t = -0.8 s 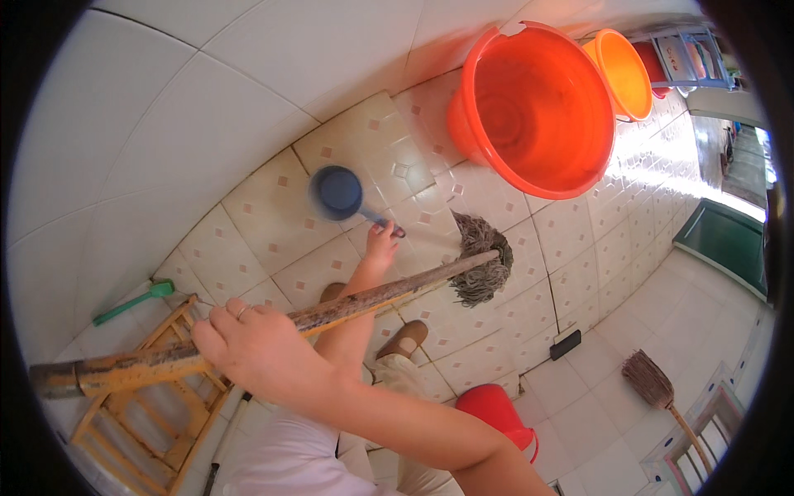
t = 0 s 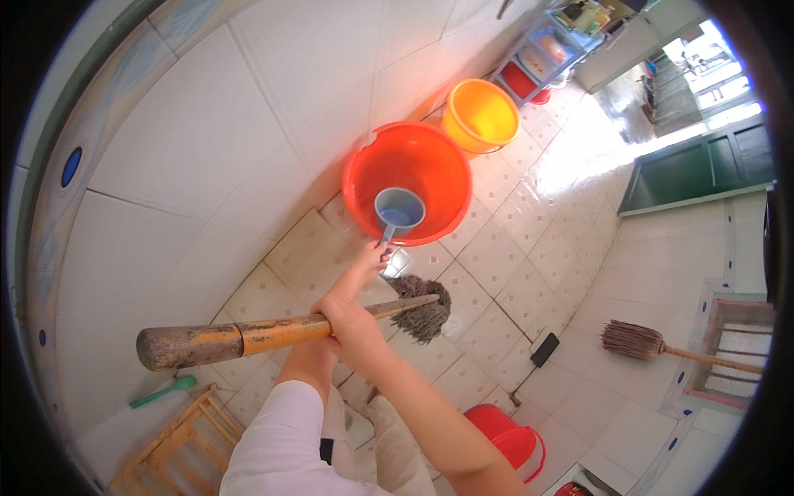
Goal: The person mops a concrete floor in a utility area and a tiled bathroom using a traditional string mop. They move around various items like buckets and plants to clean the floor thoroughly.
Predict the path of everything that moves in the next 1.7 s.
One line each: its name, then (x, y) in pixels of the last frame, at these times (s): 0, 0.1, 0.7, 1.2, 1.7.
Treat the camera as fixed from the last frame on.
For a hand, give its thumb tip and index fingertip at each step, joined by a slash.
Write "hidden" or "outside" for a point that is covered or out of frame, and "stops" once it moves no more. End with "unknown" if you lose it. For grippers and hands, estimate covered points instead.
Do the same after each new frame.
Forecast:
string mop with wooden handle: (372, 312) (378, 315) (450, 442) outside (199, 454)
blue plastic water ladle: (398, 211) (400, 211) (376, 225) stops
left hand: (388, 242)/(391, 248) (386, 241)/(391, 247) (453, 351)/(453, 355) (302, 424)/(307, 426) (210, 391)/(213, 399)
right hand: (324, 334)/(319, 315) (325, 336)/(321, 317) outside unknown

